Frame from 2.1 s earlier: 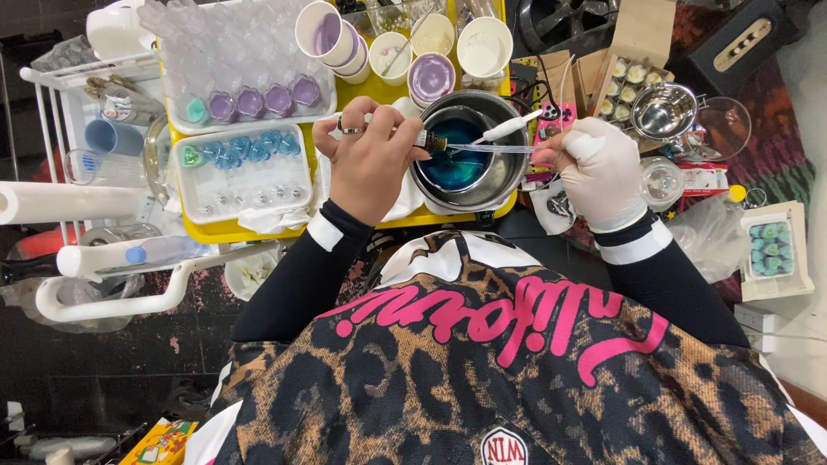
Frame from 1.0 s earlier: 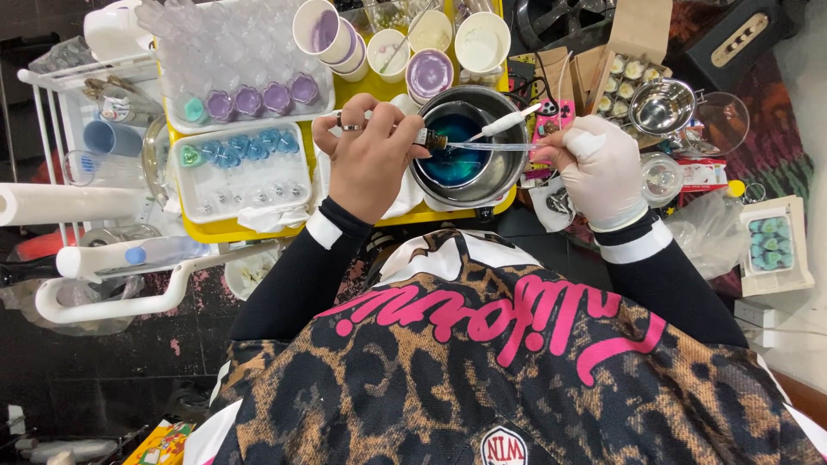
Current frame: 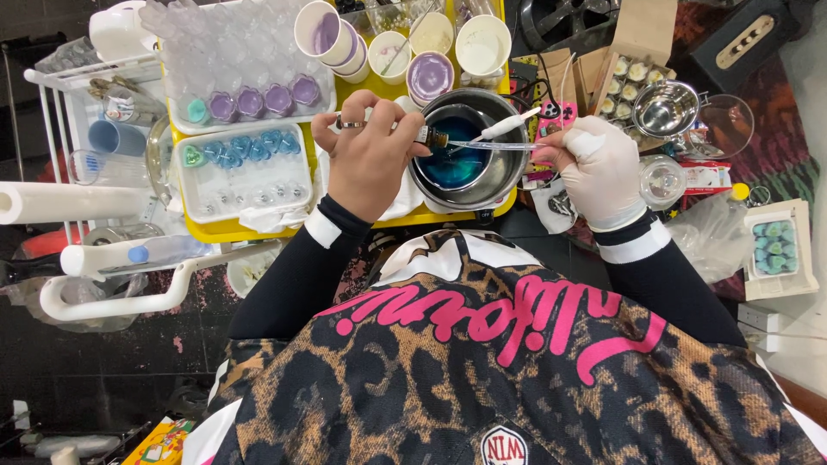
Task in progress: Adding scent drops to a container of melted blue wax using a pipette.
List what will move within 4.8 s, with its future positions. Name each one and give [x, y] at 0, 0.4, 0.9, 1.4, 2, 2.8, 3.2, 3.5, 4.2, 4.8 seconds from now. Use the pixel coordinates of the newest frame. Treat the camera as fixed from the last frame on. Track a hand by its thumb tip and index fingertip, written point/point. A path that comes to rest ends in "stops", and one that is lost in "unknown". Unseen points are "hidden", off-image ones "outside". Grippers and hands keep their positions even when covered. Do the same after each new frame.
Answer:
left hand: [421, 139]/[415, 125] [421, 139]/[415, 125] [421, 138]/[416, 125] [422, 139]/[416, 126] [420, 136]/[415, 125] [420, 136]/[415, 123] [420, 137]/[416, 123] [418, 137]/[415, 124] [423, 141]/[419, 124] [431, 161]/[420, 139]
right hand: [535, 153]/[545, 144] [533, 155]/[544, 145] [535, 152]/[544, 143] [532, 156]/[544, 146] [533, 155]/[543, 144] [532, 154]/[545, 142] [533, 155]/[543, 144] [532, 155]/[542, 144] [539, 150]/[551, 135] [548, 142]/[563, 130]

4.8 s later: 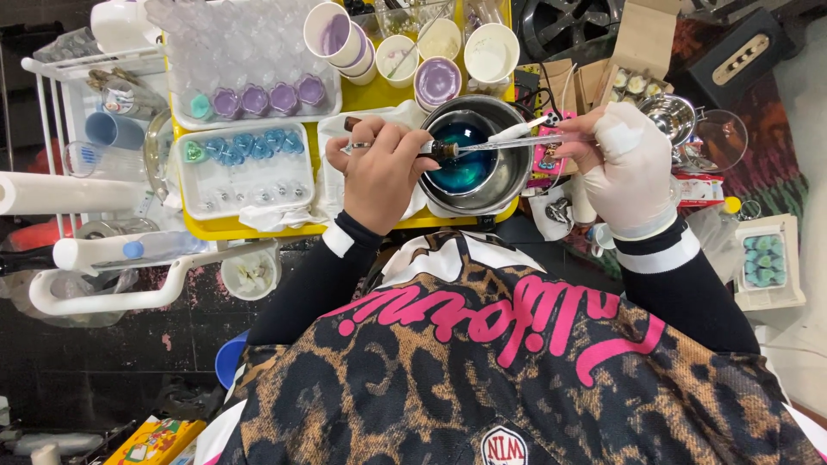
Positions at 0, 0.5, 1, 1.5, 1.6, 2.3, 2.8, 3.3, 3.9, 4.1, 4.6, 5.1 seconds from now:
small amber scent bottle: [425, 147] [422, 142] [422, 141] [404, 136] [401, 139] [333, 168] [277, 184] [260, 202] [265, 202] stops
clear plastic pipette: [529, 141] [530, 137] [524, 141] [531, 126] [530, 127] [536, 146] [409, 151] [356, 110] [352, 111] [346, 115] stops
left hand: [436, 159]/[426, 138] [425, 153]/[420, 134] [424, 152]/[420, 133] [410, 147]/[403, 135] [403, 146]/[400, 134] [332, 177]/[348, 164] [267, 192]/[284, 174] [251, 208]/[268, 193] [258, 209]/[272, 196] stops
right hand: [554, 143]/[569, 132] [559, 139]/[575, 129] [549, 142]/[561, 134] [572, 132]/[571, 122] [569, 136]/[568, 127] [559, 152]/[563, 142] [436, 161]/[441, 147] [359, 111]/[370, 105] [356, 103]/[364, 101] [350, 106]/[358, 104] stops

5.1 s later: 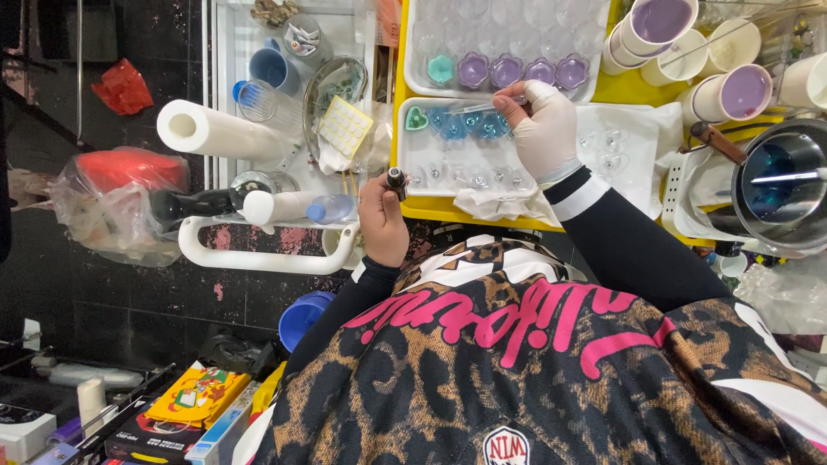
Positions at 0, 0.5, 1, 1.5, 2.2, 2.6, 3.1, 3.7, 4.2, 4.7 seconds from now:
clear plastic pipette: [488, 106] [480, 104] [477, 104] [480, 114] [485, 109] [506, 115] [500, 114] [502, 121] [494, 121] [519, 108]
right hand: [494, 99]/[499, 98] [485, 97]/[491, 96] [481, 97]/[487, 97] [485, 107]/[492, 105] [489, 103]/[498, 102] [514, 107]/[519, 106] [504, 106]/[510, 107] [503, 114]/[509, 114] [496, 114]/[501, 115] [524, 97]/[530, 99]

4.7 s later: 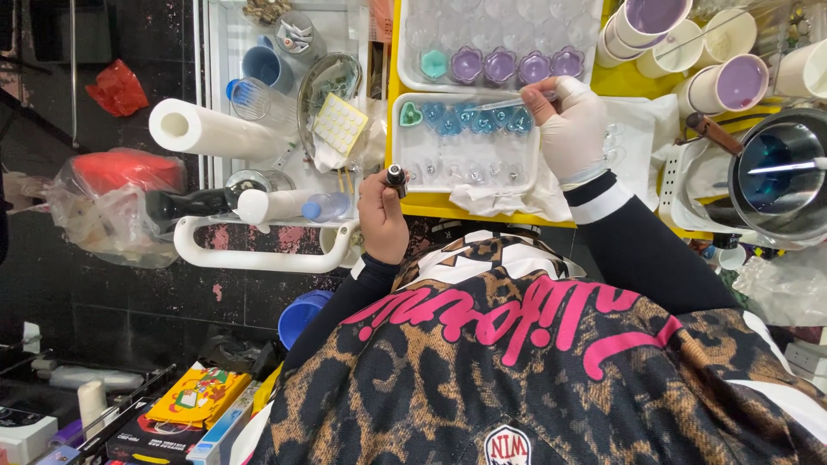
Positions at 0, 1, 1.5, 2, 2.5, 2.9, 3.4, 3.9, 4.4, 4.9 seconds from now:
small amber scent bottle: [397, 180] [399, 181] [399, 181] [402, 180] [407, 179] [406, 179] [405, 180] [406, 180] [410, 180] [415, 178]
clear plastic pipette: [517, 102] [519, 105] [513, 106] [536, 104] [537, 114] [538, 122] [527, 118] [556, 106] stops
left hand: [393, 185]/[404, 176] [395, 185]/[406, 177] [396, 186]/[406, 177] [397, 185]/[409, 175] [402, 185]/[414, 176] [401, 185]/[413, 176] [401, 186]/[413, 176] [402, 185]/[414, 176] [406, 184]/[416, 174] [410, 186]/[419, 175]
right hand: [522, 91]/[527, 93] [525, 94]/[532, 96] [517, 95]/[523, 98] [548, 94]/[552, 98] [547, 104]/[554, 106] [548, 111]/[555, 113] [537, 109]/[543, 112] [572, 94]/[575, 100] [563, 98]/[570, 104] [574, 99]/[580, 103]

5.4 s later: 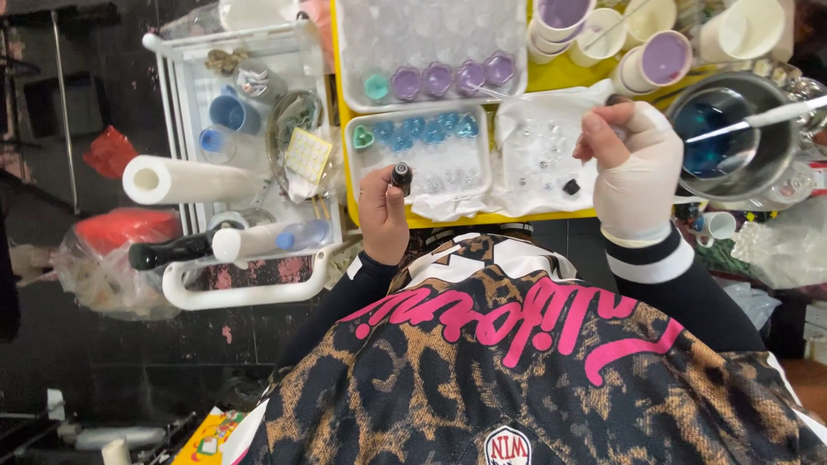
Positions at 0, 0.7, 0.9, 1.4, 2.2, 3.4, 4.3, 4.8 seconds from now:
small amber scent bottle: [401, 178] [522, 164] [535, 154] [533, 153] [522, 158] [513, 157] [512, 149] [510, 144]
clear plastic pipette: [549, 111] [689, 149] [677, 151] [662, 166] [642, 157] [631, 151] [621, 147] [617, 147]
left hand: [398, 185]/[403, 173] [529, 173]/[523, 153] [549, 170]/[538, 144] [550, 167]/[536, 139] [537, 170]/[527, 146] [521, 169]/[518, 144] [515, 162]/[516, 136] [513, 157]/[512, 129]
right hand: [591, 118]/[595, 120] [732, 183]/[738, 168] [723, 186]/[736, 167] [713, 174]/[716, 156] [702, 161]/[701, 151] [692, 148]/[678, 145] [669, 147]/[661, 148] [663, 150]/[655, 146]

